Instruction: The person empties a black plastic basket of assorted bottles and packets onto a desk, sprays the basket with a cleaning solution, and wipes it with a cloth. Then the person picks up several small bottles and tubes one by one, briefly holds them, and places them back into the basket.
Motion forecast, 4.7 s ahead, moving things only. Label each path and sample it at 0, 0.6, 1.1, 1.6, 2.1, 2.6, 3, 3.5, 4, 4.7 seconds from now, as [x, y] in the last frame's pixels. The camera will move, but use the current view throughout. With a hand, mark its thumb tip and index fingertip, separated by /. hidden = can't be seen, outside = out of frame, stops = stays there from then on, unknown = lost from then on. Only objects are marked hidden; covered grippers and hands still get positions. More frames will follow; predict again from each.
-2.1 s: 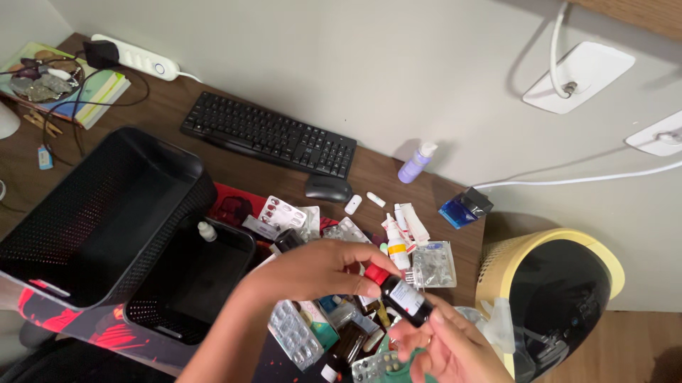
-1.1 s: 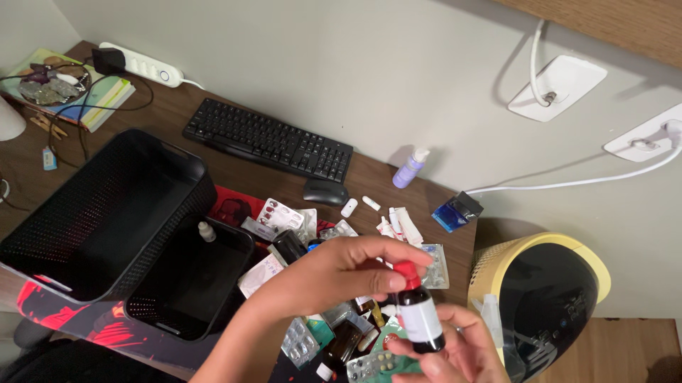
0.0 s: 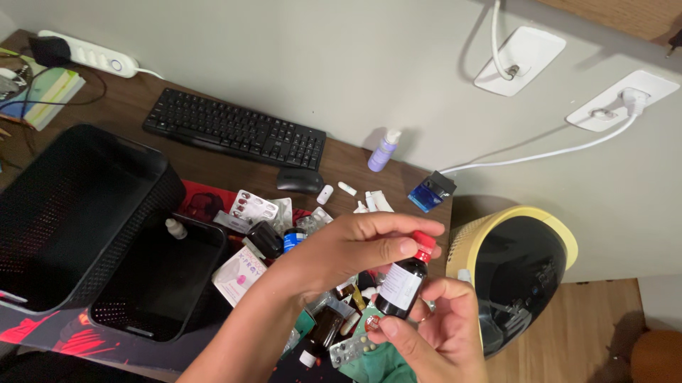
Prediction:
small dark bottle with red cap: [403, 281] [304, 209] [158, 179] [168, 181] hidden hidden hidden hidden hidden hidden
short amber pill bottle with white cap: [345, 281] [345, 281] [345, 281] [345, 281] [349, 276] [360, 264] [381, 275] [383, 274] [384, 269] [387, 264]
left hand: [413, 246]/[436, 233] [285, 183]/[295, 160] [155, 175]/[141, 168] [173, 181]/[162, 178] [245, 194]/[228, 173] [344, 257]/[338, 238] [354, 242]/[374, 240] [356, 245]/[376, 231] [357, 248]/[371, 230] [365, 251]/[374, 246]
right hand: [389, 324]/[423, 292] [386, 287]/[404, 260] unknown

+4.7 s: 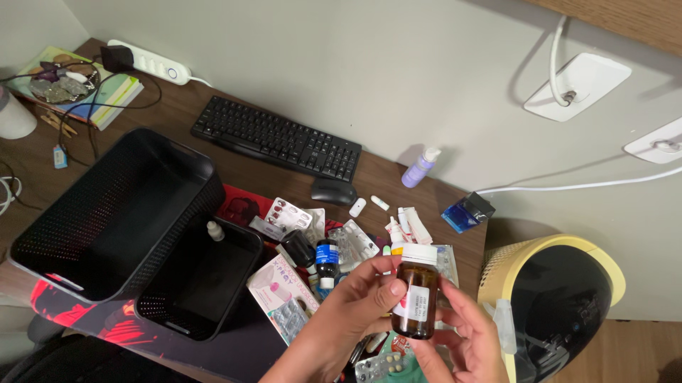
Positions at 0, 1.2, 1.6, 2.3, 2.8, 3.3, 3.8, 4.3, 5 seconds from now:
short amber pill bottle with white cap: [416, 293] [403, 296] [248, 243] [220, 247] [204, 250] stops
dark bottle with blue label and white cap: [327, 259] [327, 259] [327, 259] [327, 259] [360, 256] [408, 252] [448, 269] [456, 286] [472, 278]
left hand: [396, 280]/[404, 273] [395, 290]/[400, 279] [266, 250]/[250, 233] [219, 244]/[201, 216] [334, 263]/[346, 253] [391, 245]/[415, 240] [450, 274]/[440, 243] [444, 239]/[473, 247] [461, 231]/[484, 240]
right hand: [415, 343]/[449, 290] [412, 346]/[440, 290] [418, 341]/[435, 295] [409, 342]/[421, 296] [417, 340]/[421, 298] [437, 293]/[441, 249] [465, 303]/[458, 263] [498, 305]/[439, 282] [491, 321]/[473, 276]

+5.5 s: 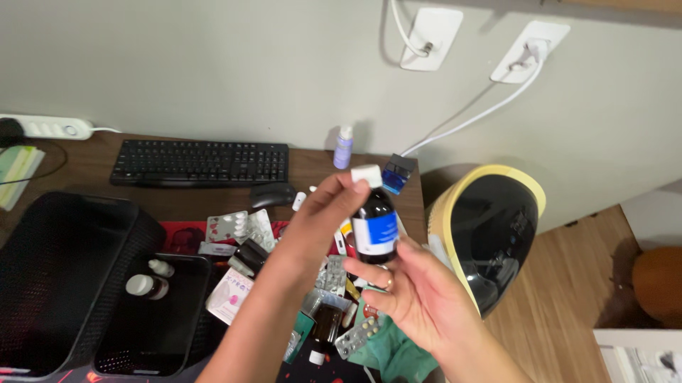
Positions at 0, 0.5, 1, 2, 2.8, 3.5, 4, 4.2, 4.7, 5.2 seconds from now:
dark bottle with blue label and white cap: [374, 219] [379, 230] [381, 239] [340, 252] [79, 200] [78, 205] [89, 213] stops
amber bottle with green and white label: [324, 331] [324, 331] [324, 331] [324, 331] [324, 331] [324, 331] [324, 331] [324, 331] [321, 335] [362, 262]
left hand: [357, 187]/[370, 193] [385, 188]/[383, 196] [401, 199]/[390, 202] [337, 229]/[362, 238] [67, 191]/[44, 189] [68, 200]/[35, 193] [294, 270]/[300, 258] [310, 308]/[311, 287] [307, 313]/[309, 283] [335, 238]/[336, 211]
right hand: [406, 248]/[375, 226] [396, 262]/[367, 234] [391, 271]/[367, 240] [360, 256]/[360, 219] [230, 241]/[215, 191] [342, 243]/[332, 218] [352, 273]/[346, 251] [354, 306]/[348, 284] [328, 324]/[311, 315] [381, 254]/[354, 243]

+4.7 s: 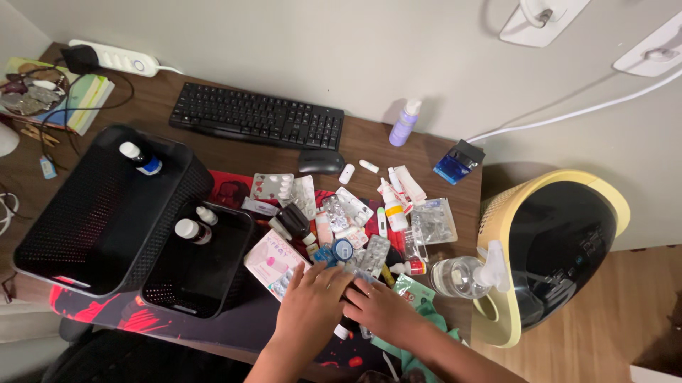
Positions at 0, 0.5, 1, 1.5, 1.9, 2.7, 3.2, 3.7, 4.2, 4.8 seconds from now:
amber bottle with green and white label: [347, 322] [408, 262] [442, 242] [458, 203] [463, 179] [453, 197] [431, 208] [179, 151] [137, 180] [138, 182]
left hand: [340, 303]/[347, 272] [391, 238]/[394, 206] [440, 177]/[443, 181] [522, 181]/[492, 147] [511, 138]/[506, 107] [460, 123]/[482, 117] [465, 148]/[467, 147] [177, 133]/[168, 116] [131, 168]/[116, 165] [253, 197]/[254, 186]
right hand: [358, 317]/[343, 304] [436, 262]/[404, 242] [489, 240]/[426, 231] [482, 235]/[438, 230] [490, 232]/[445, 220] [479, 258]/[451, 205] [454, 248]/[428, 208] [386, 229]/[370, 196] [425, 204]/[406, 198] [412, 242]/[403, 223]

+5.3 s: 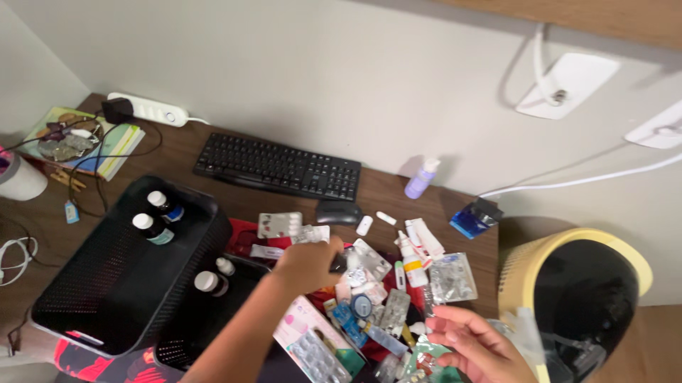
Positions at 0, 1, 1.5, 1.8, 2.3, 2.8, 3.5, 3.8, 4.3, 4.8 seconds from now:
dark syrup bottle with red and white label: [334, 262] [558, 277] [515, 300] [492, 311] [448, 322] outside [183, 345] stops
left hand: [339, 280]/[340, 254] [446, 307]/[448, 250] [465, 315]/[464, 256] [477, 322]/[482, 273] [486, 310]/[466, 266] [447, 380]/outside [190, 340]/[165, 338] [200, 341]/[180, 340] [350, 318]/[352, 305] [336, 315]/[339, 313]
right hand: [457, 335]/[439, 313] [545, 312]/[531, 282] [530, 352]/[506, 301] [502, 366]/[478, 308] [447, 367]/[466, 297] [386, 368]/[393, 294] [371, 370]/[365, 311] [402, 368]/[397, 316] [425, 345]/[423, 320] [400, 357]/[400, 346]

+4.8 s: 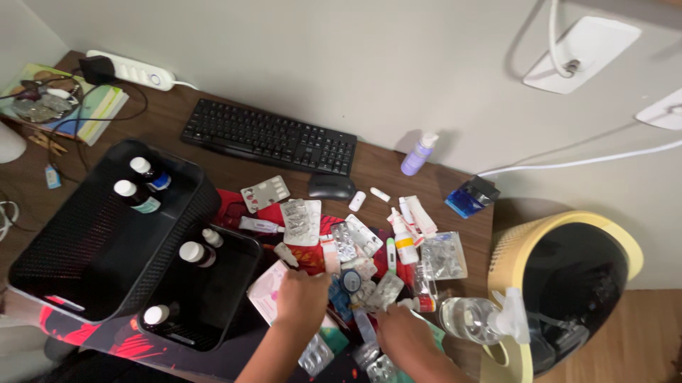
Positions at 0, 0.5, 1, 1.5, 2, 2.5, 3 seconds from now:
white ointment tube with orange and yellow bands: [330, 255] [330, 255] [325, 248] [347, 256] [381, 288] [400, 299] [412, 287]
left hand: [319, 288]/[323, 286] [317, 282]/[316, 271] [335, 253]/[315, 253] [321, 228]/[339, 213] [354, 241]/[358, 239] [368, 262]/[361, 270] [322, 247]/[381, 248]
right hand: [381, 330]/[381, 320] [367, 317]/[361, 301] [367, 291]/[367, 282] [373, 311]/[356, 304] [411, 325]/[393, 333] [436, 329]/[419, 328] [466, 317]/[466, 274]

